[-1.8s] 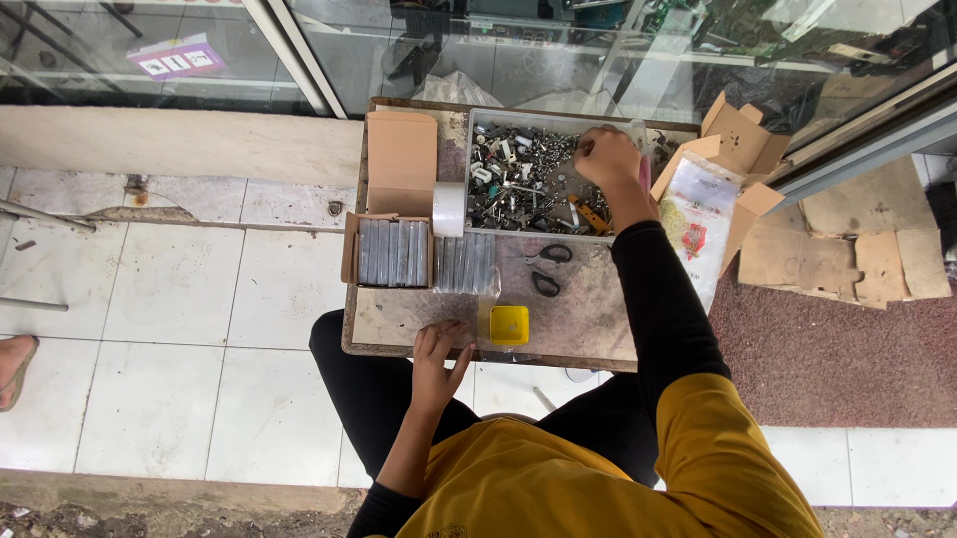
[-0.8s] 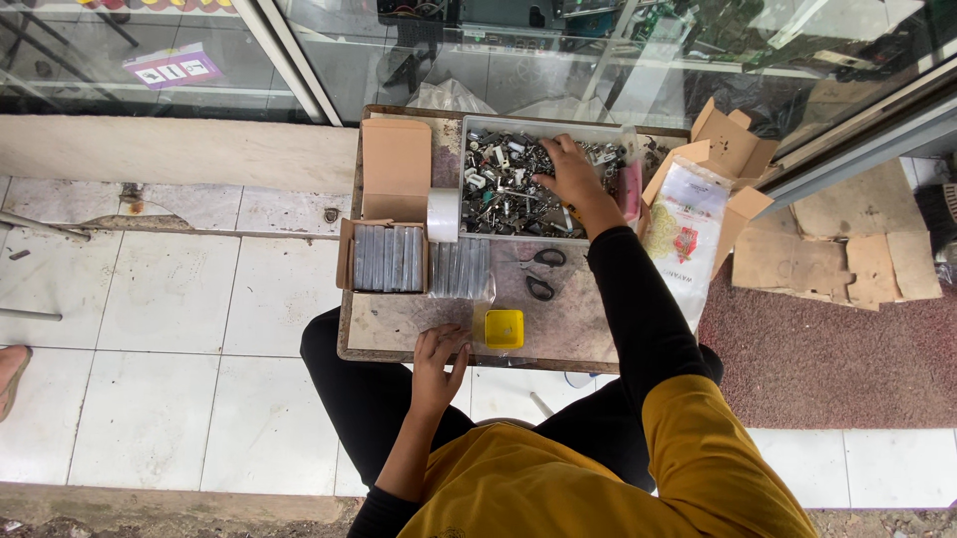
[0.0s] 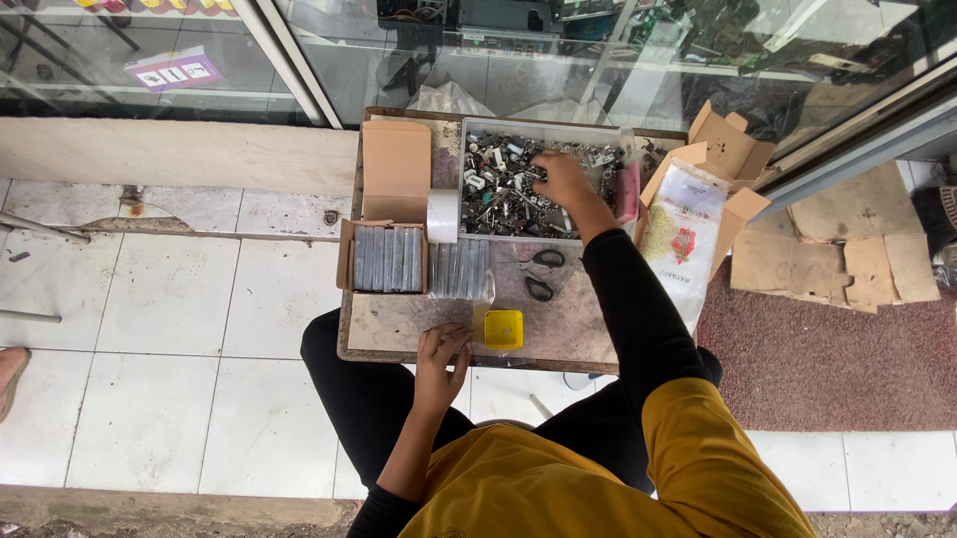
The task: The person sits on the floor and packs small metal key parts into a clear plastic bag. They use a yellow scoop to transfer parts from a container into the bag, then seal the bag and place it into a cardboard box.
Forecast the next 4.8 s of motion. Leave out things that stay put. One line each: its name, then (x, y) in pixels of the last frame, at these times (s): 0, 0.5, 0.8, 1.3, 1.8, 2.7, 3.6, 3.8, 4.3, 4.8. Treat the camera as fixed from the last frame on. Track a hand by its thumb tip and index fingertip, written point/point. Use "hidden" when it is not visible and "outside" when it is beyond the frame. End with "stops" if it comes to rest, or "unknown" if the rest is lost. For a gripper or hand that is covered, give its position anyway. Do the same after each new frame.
handful of small metal screws: hidden (558, 188) (535, 194) (530, 195) (527, 200) (501, 258) (463, 316) (446, 320) (458, 326) (461, 333)
left hand: (465, 344)/(473, 332) (513, 200)/(519, 188) (525, 166)/(537, 152) (520, 170)/(534, 156) (514, 179)/(536, 155) (488, 236)/(510, 207) (448, 298)/(468, 269) (430, 305)/(448, 276) (444, 307)/(467, 281) (449, 314)/(470, 288)
right hand: (533, 184)/(529, 167) (550, 194)/(549, 181) (528, 186)/(522, 178) (533, 190)/(531, 177) (558, 173)/(559, 159) (547, 244)/(541, 229) (537, 287)/(515, 272) (545, 285)/(519, 282) (486, 319)/(483, 310) (481, 328)/(485, 321)

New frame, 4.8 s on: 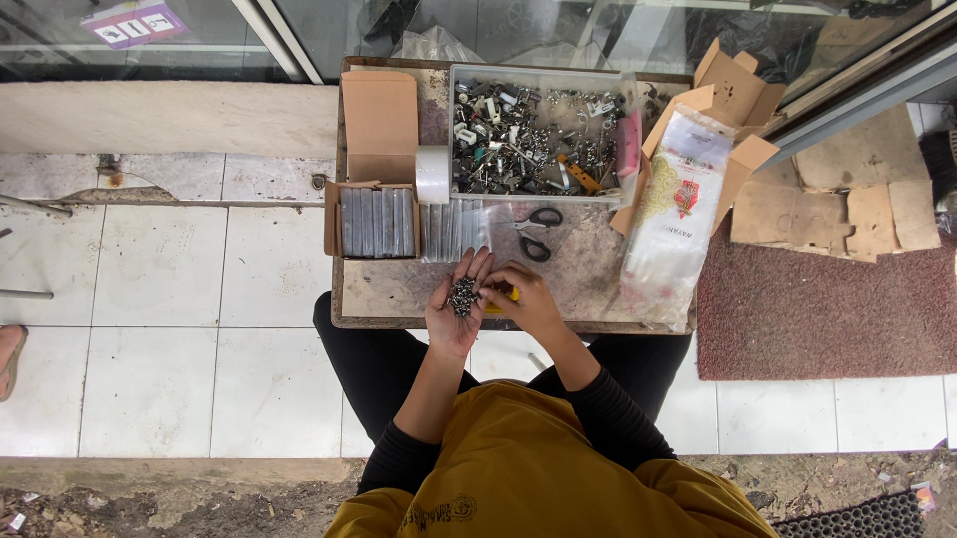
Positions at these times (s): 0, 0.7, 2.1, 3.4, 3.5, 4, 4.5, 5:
handful of small metal screws: (462, 296) (441, 292) (473, 300) (480, 305) (480, 305) (479, 306) (474, 302) (471, 302)
left hand: (448, 277)/(470, 249) (424, 278)/(440, 248) (461, 280)/(482, 253) (470, 280)/(494, 257) (470, 281)/(494, 257) (471, 281)/(493, 258) (462, 281)/(484, 255) (458, 280)/(475, 250)
right hand: (482, 290)/(486, 283) (546, 258)/(506, 250) (488, 290)/(485, 284) (491, 287)/(490, 280) (494, 287)/(492, 279) (495, 290)/(489, 280) (535, 260)/(514, 255) (488, 300)/(486, 289)

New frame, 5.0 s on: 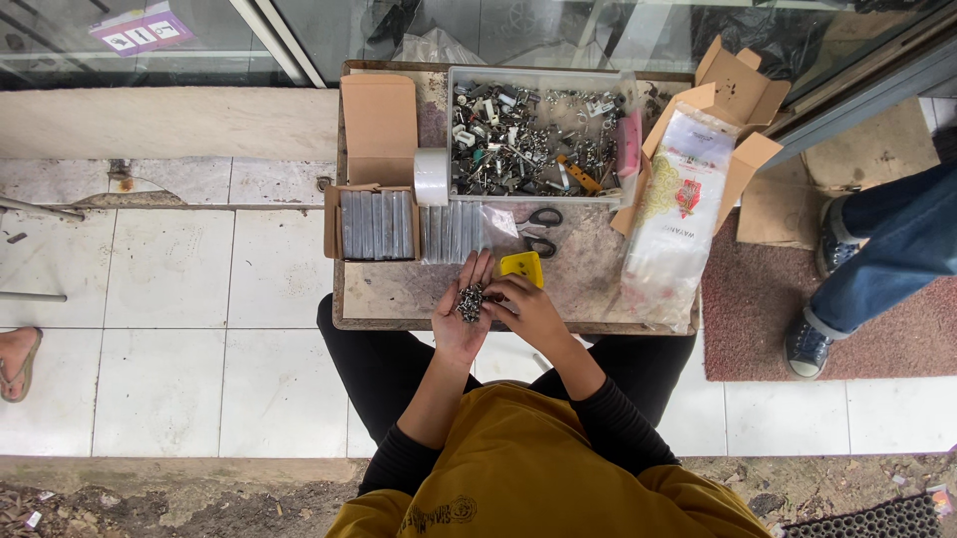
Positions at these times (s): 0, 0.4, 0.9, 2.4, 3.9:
right hand: (487, 302)/(484, 290) (490, 296)/(487, 287) (540, 265)/(535, 261) (485, 294)/(481, 290) (484, 305)/(486, 293)

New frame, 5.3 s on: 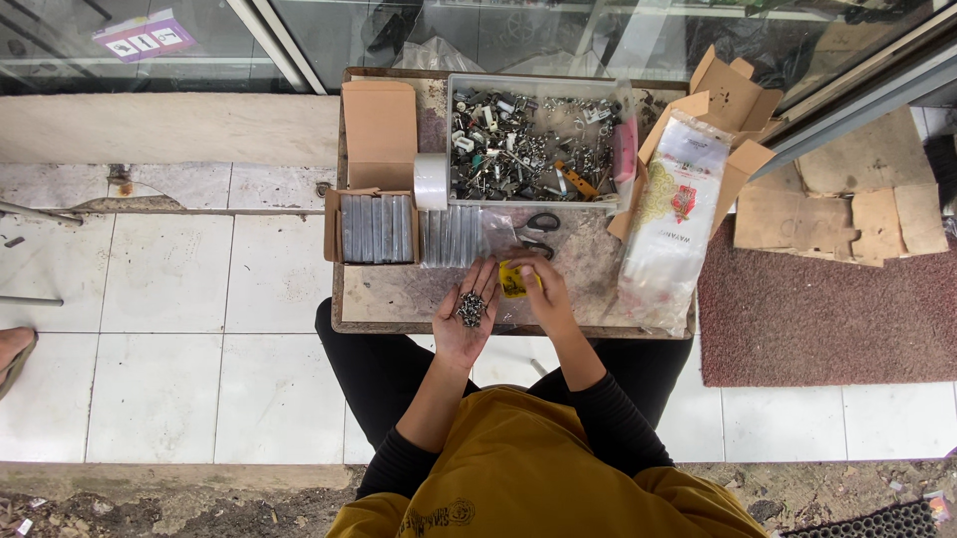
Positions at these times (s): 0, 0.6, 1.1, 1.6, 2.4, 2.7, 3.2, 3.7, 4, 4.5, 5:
right hand: (525, 266)/(508, 266) (483, 310)/(483, 297) (487, 301)/(486, 292) (493, 291)/(488, 279) (494, 294)/(490, 281) (490, 299)/(486, 291) (551, 263)/(541, 259) (505, 274)/(496, 274) (480, 309)/(482, 294) (486, 301)/(487, 293) (491, 299)/(491, 292)

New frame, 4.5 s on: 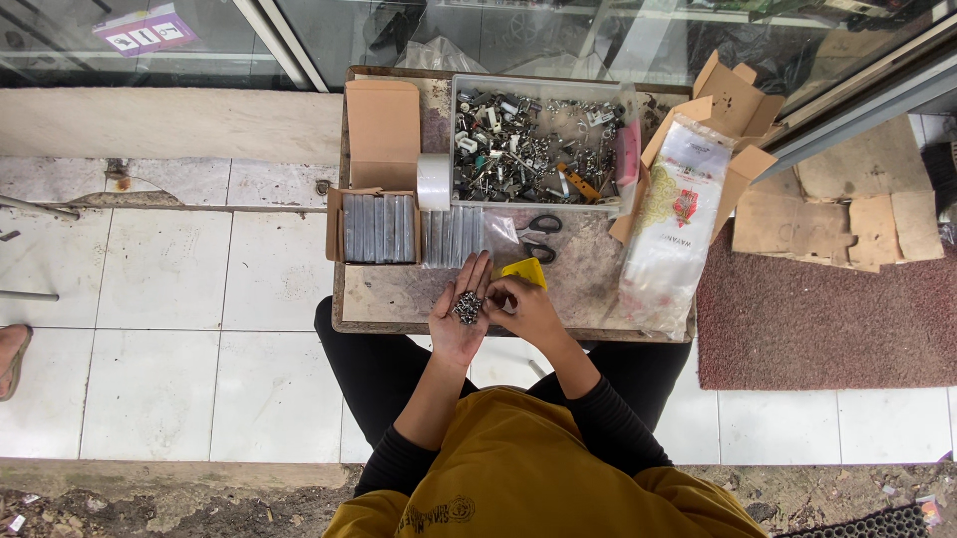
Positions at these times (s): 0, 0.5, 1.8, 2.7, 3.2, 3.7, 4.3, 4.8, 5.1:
right hand: (488, 302)/(488, 295) (493, 301)/(493, 294) (484, 297)/(481, 288) (499, 291)/(491, 281) (484, 302)/(486, 297) (487, 299)/(488, 289) (494, 297)/(488, 289) (484, 305)/(480, 298) (506, 296)/(503, 282)

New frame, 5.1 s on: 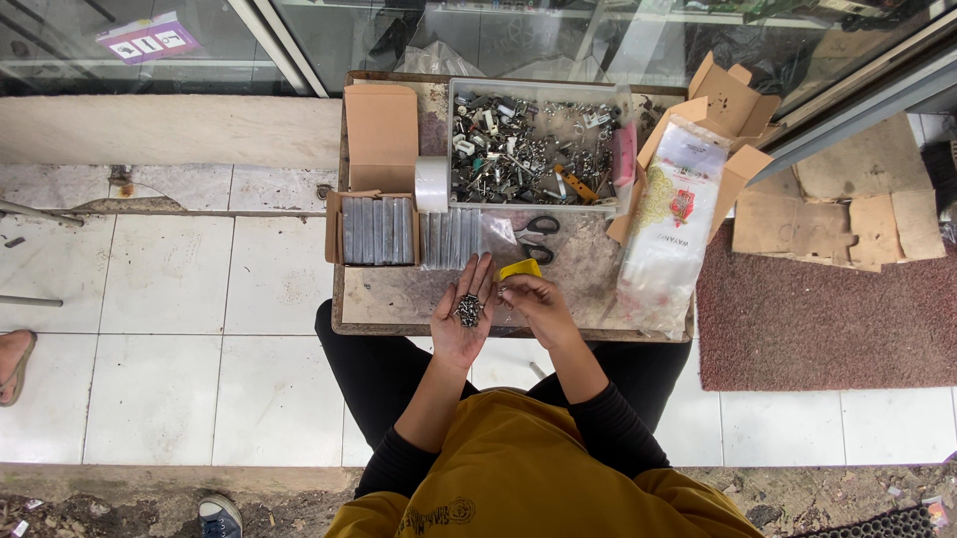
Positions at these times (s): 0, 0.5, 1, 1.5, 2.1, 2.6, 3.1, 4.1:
left hand: (452, 285)/(475, 256) (449, 286)/(470, 256) (460, 286)/(478, 259) (472, 287)/(485, 261) (461, 281)/(479, 255) (455, 280)/(477, 254) (456, 281)/(476, 255) (464, 282)/(483, 256)
right hand: (504, 296)/(501, 282) (546, 261)/(518, 263) (471, 316)/(469, 297) (476, 307)/(476, 300) (507, 284)/(506, 277) (478, 316)/(475, 304) (475, 309)/(472, 305) (469, 309)/(473, 303)

